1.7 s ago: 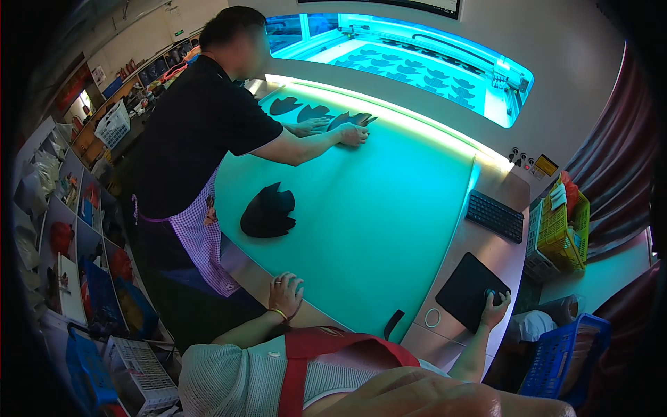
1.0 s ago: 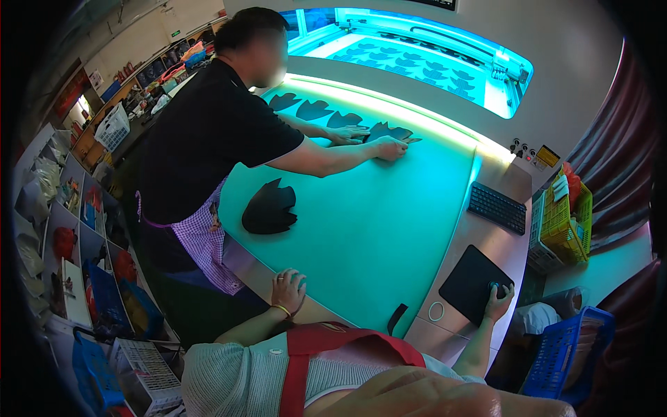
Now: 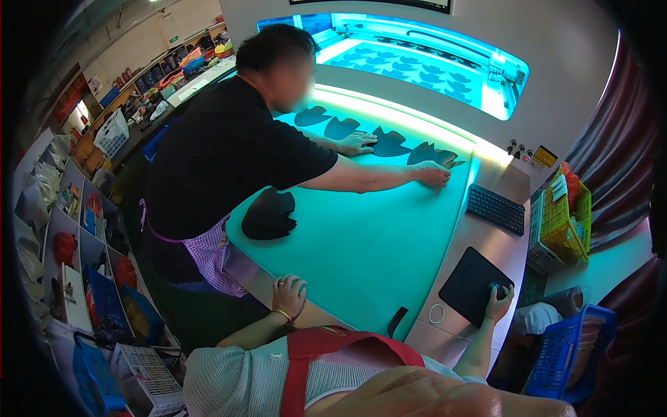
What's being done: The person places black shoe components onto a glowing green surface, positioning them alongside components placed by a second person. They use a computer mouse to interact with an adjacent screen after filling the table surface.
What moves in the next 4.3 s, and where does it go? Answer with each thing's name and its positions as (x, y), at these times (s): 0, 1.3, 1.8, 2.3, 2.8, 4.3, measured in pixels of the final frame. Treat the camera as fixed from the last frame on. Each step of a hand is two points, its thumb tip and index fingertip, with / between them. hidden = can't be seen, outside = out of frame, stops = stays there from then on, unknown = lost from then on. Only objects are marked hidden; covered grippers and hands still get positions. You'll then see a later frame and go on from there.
left hand: (304, 290)/(303, 283) (305, 289)/(303, 286) (304, 295)/(303, 288) (251, 218)/(244, 213) (278, 240)/(274, 218) (302, 211)/(293, 199)
right hand: (495, 287)/(512, 284) (496, 288)/(511, 284) (496, 291)/(511, 287) (477, 262)/(475, 257) (300, 227)/(319, 224) (392, 222)/(405, 205)

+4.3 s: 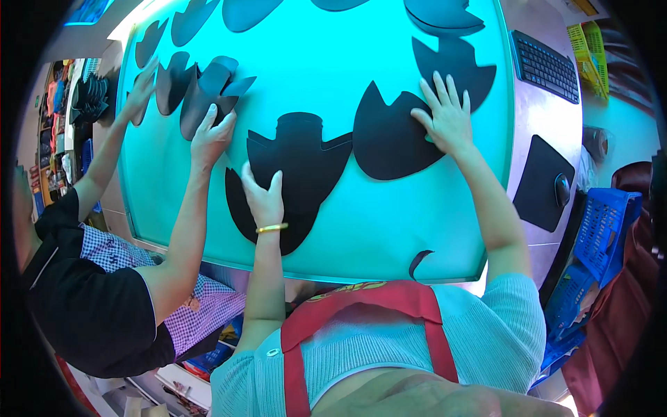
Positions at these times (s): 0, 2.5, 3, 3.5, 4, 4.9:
black shoe upper piece: (453, 71) (426, 73) (430, 65) (431, 62) (436, 65) (436, 65)
black shoe upper piece: (394, 136) (333, 56) stops
black shoe upper piece: hidden (432, 179) (437, 158) stops
left hand: (278, 170)/(253, 160) (424, 122)/(437, 98) (431, 112)/(443, 91) (435, 115)/(444, 90) (366, 116)/(368, 92) (279, 193)/(275, 180)
right hand: (414, 112)/(425, 80) (430, 222)/(425, 206) (435, 202)/(432, 185) (440, 26)/(445, 10) (431, 189)/(432, 160) (301, 189)/(286, 172)

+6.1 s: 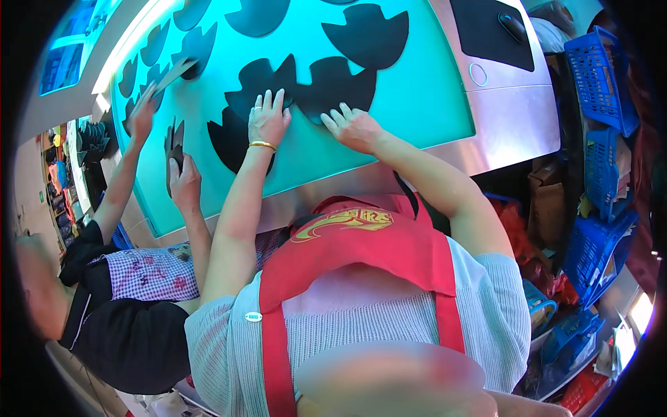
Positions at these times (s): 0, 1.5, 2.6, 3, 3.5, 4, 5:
black shoe upper piece: (333, 90) (380, 108) stops
black shoe upper piece: (263, 85) (246, 106) (290, 66) stops
black shoe upper piece: hidden hidden hidden hidden (221, 164) (207, 179) (191, 187)
black shoe upper piece: hidden hidden hidden hidden (251, 142) (236, 153) (304, 144)
black shoe upper piece: hidden hidden hidden hidden hidden (255, 129) (243, 137)
left hand: (287, 111)/(278, 90) (263, 143)/(250, 123) (240, 117)/(238, 101) (235, 112)/(234, 94) (254, 178)/(229, 156) (214, 196)/(204, 179) (254, 162)/(250, 147)
right hand: (337, 125)/(326, 111) (274, 124)/(257, 115) (315, 87)/(299, 78) (319, 86)/(301, 78) (275, 165)/(255, 153) (253, 168)/(231, 163) (331, 161)/(319, 162)

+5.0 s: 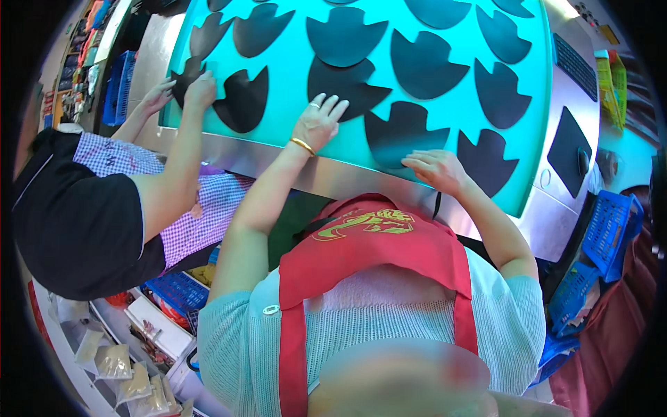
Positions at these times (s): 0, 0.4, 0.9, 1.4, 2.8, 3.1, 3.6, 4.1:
black shoe upper piece: (404, 137) (418, 136) (416, 140) stops
black shoe upper piece: (345, 88) (340, 101) (332, 103) stops
left hand: (335, 116)/(345, 102) (343, 132)/(356, 121) (389, 109)/(397, 96) (410, 104)/(424, 89) (411, 98)/(423, 83) (390, 72)/(397, 48) (361, 58)/(361, 39) (343, 146)/(351, 114)
right hand: (416, 166)/(408, 161) (426, 172)/(422, 163) (430, 43)/(442, 25) unknown

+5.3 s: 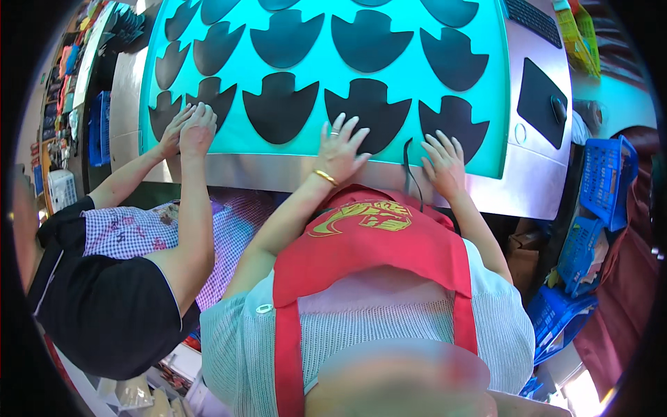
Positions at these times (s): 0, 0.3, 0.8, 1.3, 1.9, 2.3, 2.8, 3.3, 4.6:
black computer mouse: (559, 109) (559, 109) (559, 109) (554, 97) (551, 102) (550, 99) (551, 106) (553, 101) (554, 98)
left hand: (366, 154)/(366, 128) (371, 151)/(368, 119) (368, 146)/(365, 118) (338, 136)/(320, 131) (343, 143)/(328, 138) (341, 142)/(326, 136) (345, 146)/(329, 141) (338, 145)/(323, 138) (334, 145)/(316, 138)
right hand: (423, 160)/(424, 142) (441, 155)/(440, 132) (485, 138)/(486, 122) (550, 92)/(561, 89) (549, 98)/(559, 97) (547, 96)/(558, 96) (551, 101)/(559, 100) (554, 98)/(562, 97) (556, 94)/(563, 94)

